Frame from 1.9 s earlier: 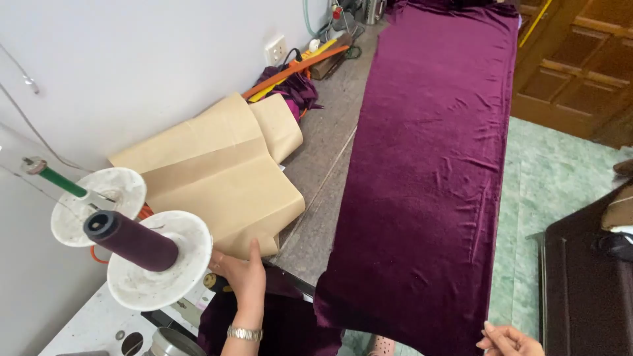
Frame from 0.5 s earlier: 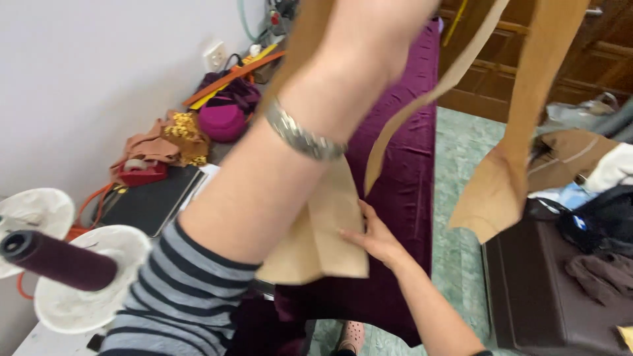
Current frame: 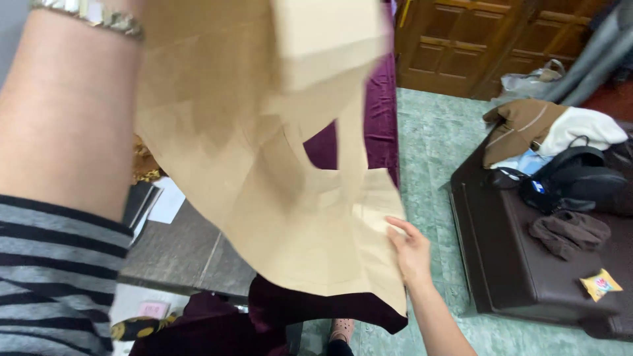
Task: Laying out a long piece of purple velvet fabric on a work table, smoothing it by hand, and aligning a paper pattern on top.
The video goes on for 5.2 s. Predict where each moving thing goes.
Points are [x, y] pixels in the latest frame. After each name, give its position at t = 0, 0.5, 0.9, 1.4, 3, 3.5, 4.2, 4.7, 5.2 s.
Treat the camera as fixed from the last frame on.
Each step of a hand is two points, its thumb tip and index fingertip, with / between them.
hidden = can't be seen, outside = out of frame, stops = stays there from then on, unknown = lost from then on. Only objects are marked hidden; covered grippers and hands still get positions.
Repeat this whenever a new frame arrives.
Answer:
beige paper sewing pattern: [267, 148] [330, 152] [344, 168] [337, 157] [351, 121] [338, 74] [324, 160] [321, 170] [321, 185]
left hand: outside [250, 58]/[228, 48] [266, 219]/[261, 229] [315, 129]/[314, 122] [291, 65]/[297, 61] [239, 59]/[238, 42] [245, 209]/[241, 198] [240, 239]/[236, 225] [239, 243]/[234, 239]
right hand: [388, 231]/[389, 218] [408, 268]/[416, 257] [368, 265]/[374, 250] [382, 162]/[378, 160] [448, 106]/[443, 109] [435, 182]/[434, 174] [383, 269]/[385, 256] [415, 242]/[417, 244] [401, 280]/[406, 286]

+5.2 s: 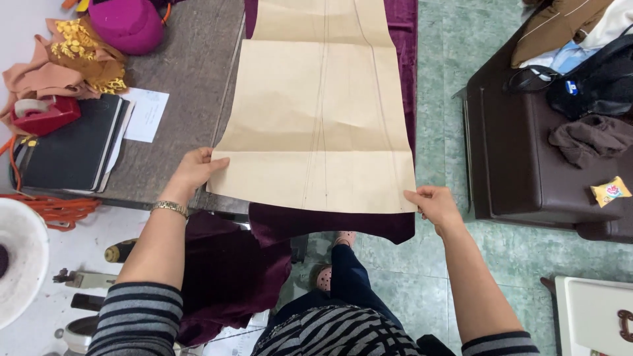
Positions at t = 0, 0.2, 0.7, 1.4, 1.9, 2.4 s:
beige paper sewing pattern: [318, 89] [318, 87] [317, 75] [315, 83] [313, 90] [318, 61]
left hand: [229, 161]/[224, 156] [231, 157]/[224, 160] [226, 149]/[221, 162] [228, 152]/[222, 163] [225, 152]/[217, 161] [245, 151]/[210, 129]
right hand: [406, 194]/[411, 199] [409, 189]/[412, 197] [415, 187]/[417, 197] [411, 190]/[414, 198] [408, 192]/[413, 197] [402, 179]/[396, 179]

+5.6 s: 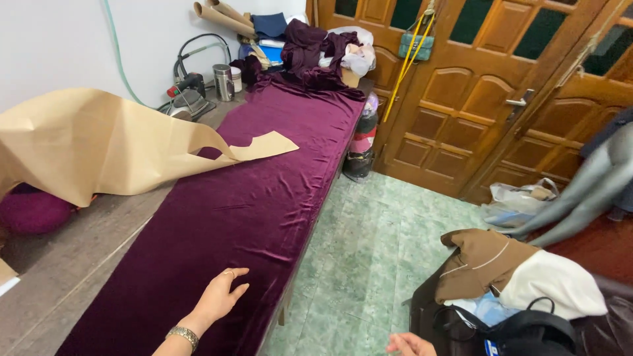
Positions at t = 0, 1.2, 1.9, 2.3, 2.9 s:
beige paper sewing pattern: [99, 143] [202, 139] hidden hidden [241, 68]
long purple velvet fabric: [232, 208] [232, 208] [232, 208] [232, 208] [293, 104]
left hand: [247, 284]/[247, 270] [235, 145]/[227, 151] unknown

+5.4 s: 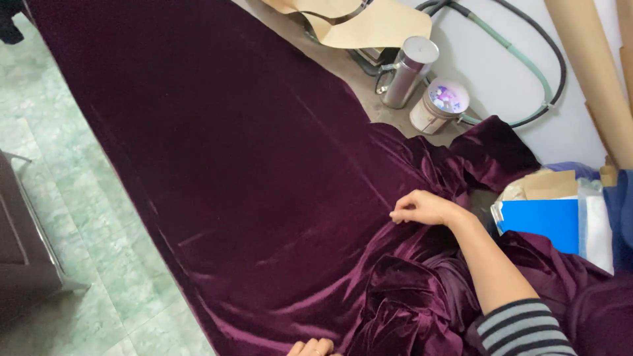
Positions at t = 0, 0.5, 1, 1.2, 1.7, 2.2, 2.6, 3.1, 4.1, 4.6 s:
long purple velvet fabric: [228, 148] [240, 166] [240, 166] [243, 164] [242, 166] [238, 169] [240, 172] [238, 170] [250, 167] [270, 164]
left hand: [336, 355]/outside outside outside/[334, 338] [326, 324]/[332, 310] [327, 305]/[337, 277] [327, 306]/[336, 277] [328, 306]/[336, 278] [349, 312]/[354, 300] [348, 317]/[347, 306] [302, 315]/[303, 300]
right hand: [391, 216]/[396, 224] [389, 250]/[397, 256] [410, 220]/[409, 226] [464, 187]/[475, 186] [433, 199]/[441, 199] [430, 202]/[429, 197] [425, 214]/[430, 209] [425, 209]/[427, 203] [427, 211]/[429, 203] [413, 201]/[421, 197]

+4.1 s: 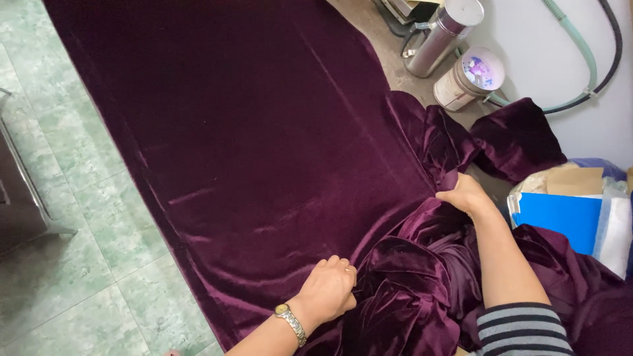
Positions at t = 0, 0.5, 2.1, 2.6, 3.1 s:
long purple velvet fabric: [252, 129] [267, 129] hidden hidden [255, 98]
left hand: [346, 295]/[345, 285] [302, 293]/[305, 277] unknown
right hand: [438, 196]/[441, 188] [428, 185]/[436, 181] unknown

